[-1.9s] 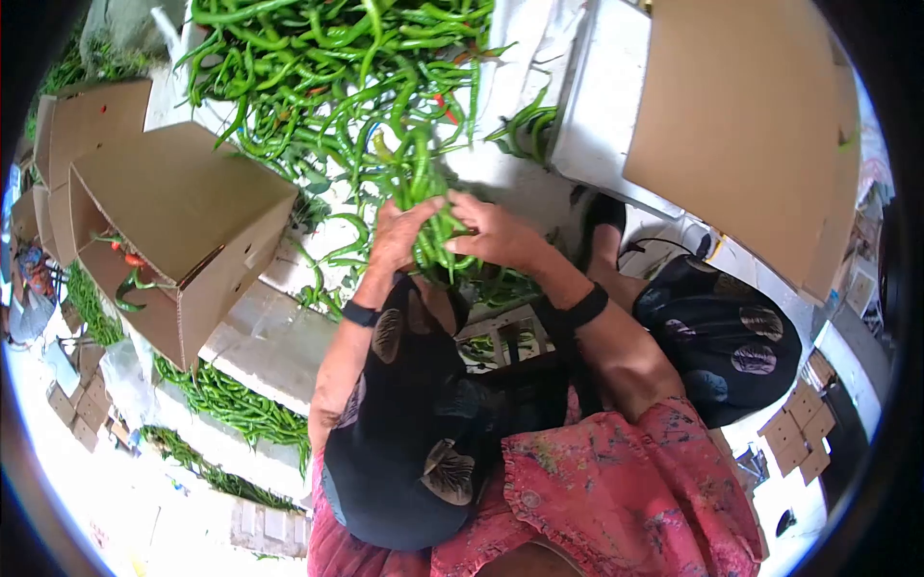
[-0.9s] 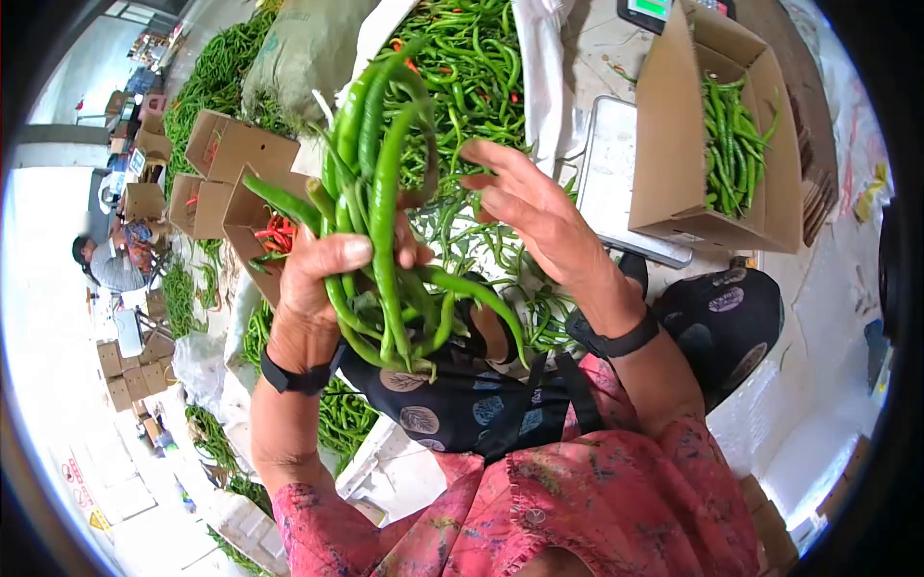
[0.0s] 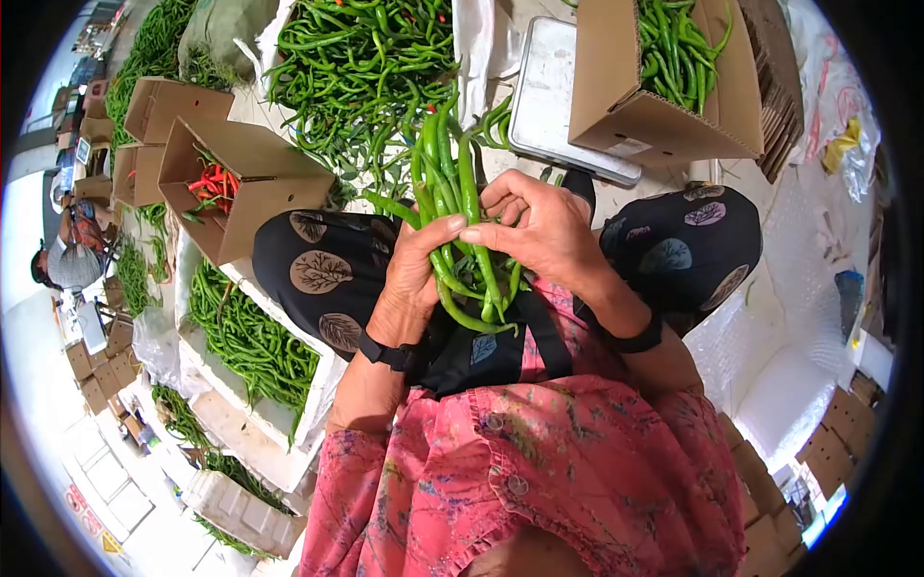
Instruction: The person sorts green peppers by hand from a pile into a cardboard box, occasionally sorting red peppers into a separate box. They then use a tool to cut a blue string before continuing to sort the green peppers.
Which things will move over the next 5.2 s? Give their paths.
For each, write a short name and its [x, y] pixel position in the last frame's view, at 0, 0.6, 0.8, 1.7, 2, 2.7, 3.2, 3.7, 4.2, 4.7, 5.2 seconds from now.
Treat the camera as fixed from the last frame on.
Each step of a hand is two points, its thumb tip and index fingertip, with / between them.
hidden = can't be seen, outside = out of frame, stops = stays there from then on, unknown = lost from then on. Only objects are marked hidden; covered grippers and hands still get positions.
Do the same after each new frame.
bunch of green peppers: [453, 216] [416, 214] [407, 216] [427, 236] [435, 239] [406, 221] [426, 222] [442, 228] [434, 233] [425, 225] [425, 227]
long green pepper: [474, 216] [505, 181] [528, 161] hidden hidden hidden hidden hidden hidden hidden hidden
thin green pepper: hidden hidden hidden hidden hidden hidden [555, 212] [467, 186] hidden hidden hidden
few slender green peppers: hidden hidden hidden hidden hidden hidden hidden hidden hidden [583, 127] [543, 210]
left hand: [461, 220]/[461, 188] [413, 217]/[421, 180] [397, 222]/[406, 183] [421, 247]/[443, 199] [430, 211]/[439, 207] [402, 216]/[417, 191] [423, 210]/[431, 188] [452, 231]/[458, 206] [423, 221]/[436, 203] [434, 219]/[433, 204] [421, 212]/[427, 193]
right hand: [474, 232]/[488, 215] [512, 182]/[491, 183] [542, 169]/[515, 166] [512, 168]/[497, 162] [439, 104]/[452, 122] [446, 160]/[454, 174] [550, 206]/[550, 202] [469, 188]/[468, 197] [488, 249]/[488, 228] [569, 137]/[562, 124] [524, 236]/[526, 238]

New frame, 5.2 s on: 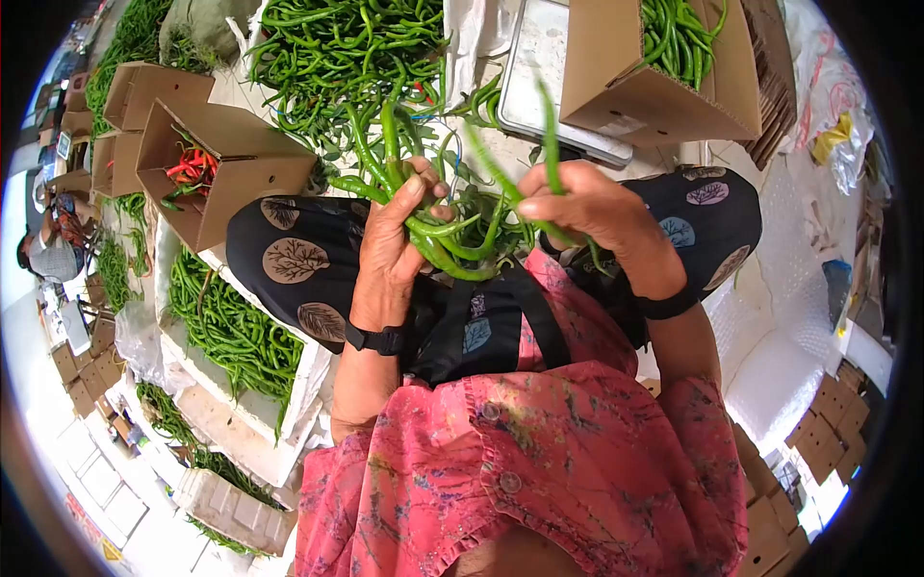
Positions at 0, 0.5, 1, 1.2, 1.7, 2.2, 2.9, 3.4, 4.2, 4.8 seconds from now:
bunch of green peppers: [419, 199] [410, 193] [427, 190] [426, 191] [443, 200] [400, 192] [244, 197] [346, 221] [398, 211] [379, 164]
few slender green peppers: [546, 180] [485, 256] [535, 170] [552, 162] [537, 180] [527, 169] [567, 146] hidden hidden hidden
hooked green pepper: hidden hidden hidden hidden hidden hidden [310, 172] [401, 116] [526, 80] hidden
left hand: [415, 182]/[420, 163] [407, 181]/[407, 154] [405, 171]/[419, 158] [400, 171]/[412, 155] [417, 164]/[449, 155] [427, 171]/[432, 155] [263, 184]/[265, 157] [345, 186]/[388, 158] [378, 156]/[415, 128] [355, 98]/[384, 66]
right hand: [527, 207]/[527, 210] [482, 256]/[471, 230] [530, 187]/[503, 193] [547, 160]/[521, 165] [507, 217]/[511, 205] [512, 207]/[513, 203] [541, 156]/[542, 157] [661, 31]/outside [549, 70]/[497, 51] [461, 269]/[436, 238]

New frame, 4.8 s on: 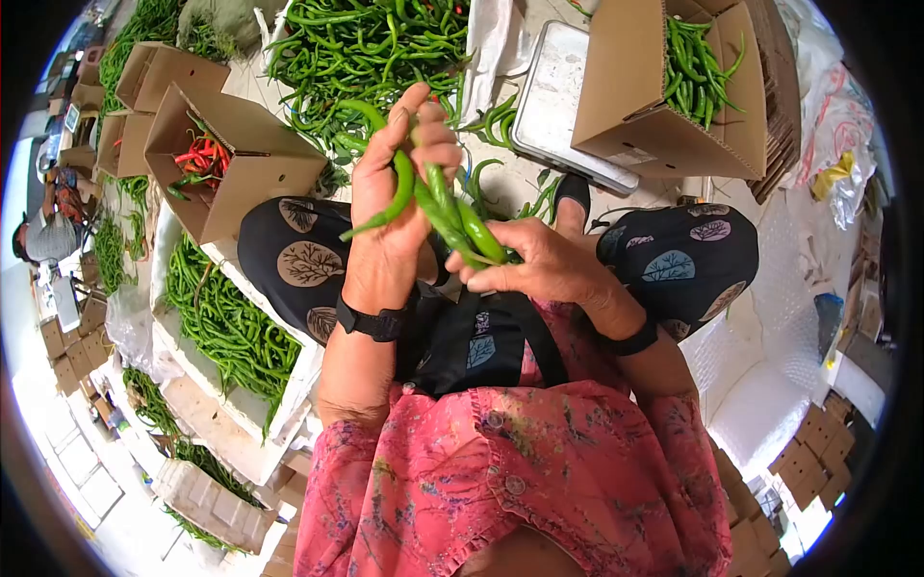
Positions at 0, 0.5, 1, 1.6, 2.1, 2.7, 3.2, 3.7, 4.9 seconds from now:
bunch of green peppers: [409, 180] [412, 178] [445, 172] [121, 255] hidden hidden hidden hidden hidden
pair of curved green peppers: [465, 231] [558, 156] [567, 170] [623, 171] [690, 127] [793, 91] [735, 53] [748, 71] hidden
left hand: [392, 113]/[422, 83] [431, 149]/[434, 93] [494, 163]/[493, 120] [124, 223]/[131, 199] [211, 275]/[208, 257] [305, 141]/[307, 108] [597, 174]/[601, 146] [365, 104]/[367, 88] [403, 141]/[404, 124]
right hand: [480, 289]/[456, 257] [577, 202]/[549, 191] [584, 205]/[546, 195] [625, 188]/[582, 165] [706, 140]/[662, 90] [808, 97]/[783, 32] [758, 64]/outside [748, 91]/[720, 65] [467, 155]/[477, 140]

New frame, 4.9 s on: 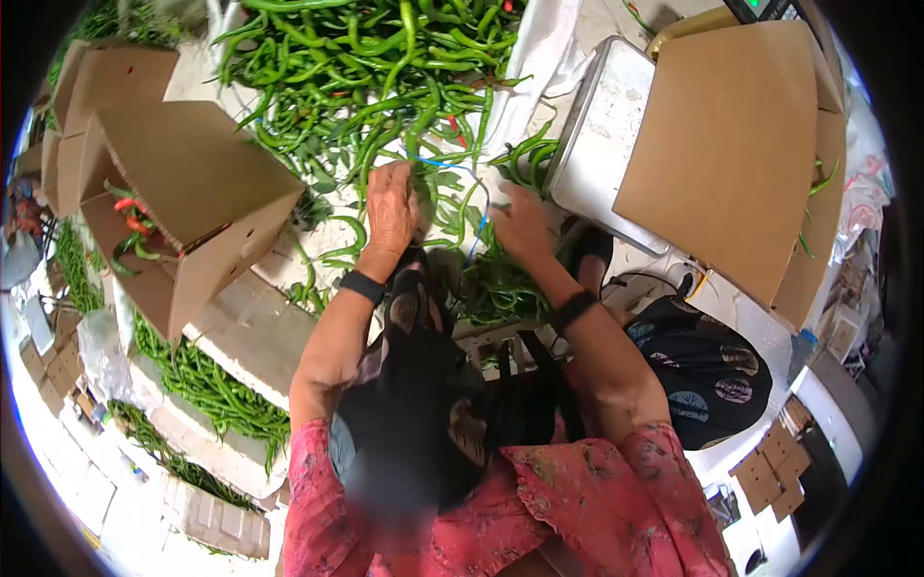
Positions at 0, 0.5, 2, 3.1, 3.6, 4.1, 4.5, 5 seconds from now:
bunch of green peppers: hidden hidden [388, 143] [418, 189] [305, 230] [392, 175] [312, 238] [384, 217]
blue string: [469, 188] [469, 188] [469, 188] [469, 188] [414, 175] [409, 133] stops
left hand: [409, 187]/[412, 165] [530, 163]/[530, 140] [376, 166]/[354, 148] [443, 215]/[430, 191] [335, 222]/[329, 214] [365, 180]/[367, 156] [332, 244]/[325, 230] [382, 238]/[364, 221]
right hand: [490, 210]/[503, 187] [487, 329]/[482, 318] [421, 124]/[427, 132] [428, 206]/[419, 183] [447, 187]/[454, 181] [455, 184]/[457, 175] [446, 224]/[445, 215] [415, 197]/[413, 176]

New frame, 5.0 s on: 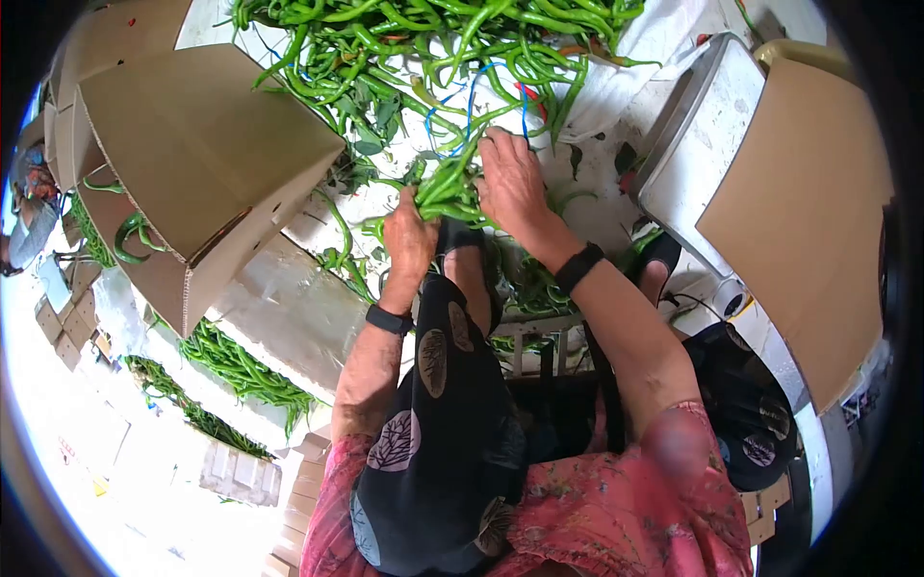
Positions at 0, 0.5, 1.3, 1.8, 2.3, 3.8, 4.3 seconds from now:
bunch of green peppers: [440, 190] [427, 230] [361, 237] [370, 230] [231, 268] [593, 513] [605, 515]
blue string: [484, 94] [484, 94] [465, 158] [476, 193] [511, 202] [519, 204] [519, 204]
left hand: [436, 214]/[416, 192] [424, 258]/[419, 242] [374, 263]/[365, 245] [383, 251]/[371, 235] [265, 297]/[250, 251] [602, 525]/[634, 478] [612, 528]/[635, 486]
right hand: [483, 176]/[484, 152] [524, 253]/[514, 235] [534, 220]/[528, 212] [509, 171]/[501, 164] [550, 250]/[553, 246] [740, 537]/[732, 513] unknown

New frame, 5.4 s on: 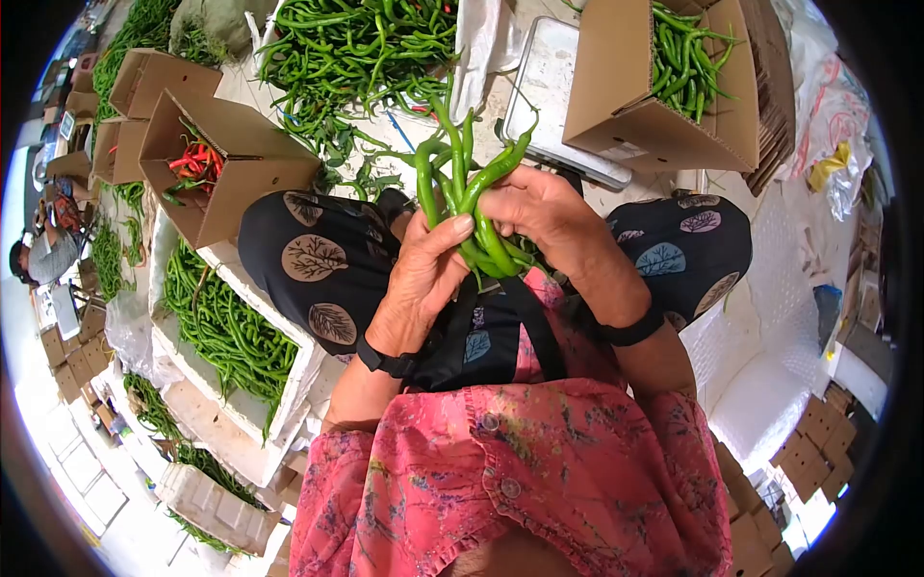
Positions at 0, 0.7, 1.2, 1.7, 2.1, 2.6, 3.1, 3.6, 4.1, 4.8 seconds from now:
bunch of green peppers: [465, 202] [471, 199] [481, 215] [490, 208] [531, 224] [555, 199] [527, 206] [546, 176] [535, 185] [553, 179]
bent green pepper: [426, 173] [426, 178] [425, 181] [444, 196] [463, 191] [336, 221] hidden hidden hidden hidden
curled green peppers: hidden hidden hidden hidden hidden [534, 206] [498, 212] [443, 197] [163, 319] hidden
left hand: [471, 221]/[482, 187] [482, 221]/[480, 192] [455, 204]/[486, 194] [466, 218]/[480, 211] [454, 238]/[455, 194] [309, 249]/[321, 212] [371, 259]/[370, 223] [447, 214]/[445, 186] [193, 329]/[192, 315] [434, 253]/[406, 184]
right hand: [492, 183]/[474, 196] [498, 200]/[484, 203] [490, 228]/[465, 217] [484, 221]/[471, 198] [510, 209]/[504, 198] [553, 160]/[539, 153] [515, 169]/[503, 153] [516, 165]/[502, 146] [550, 152]/[510, 135] [539, 181]/[518, 155]

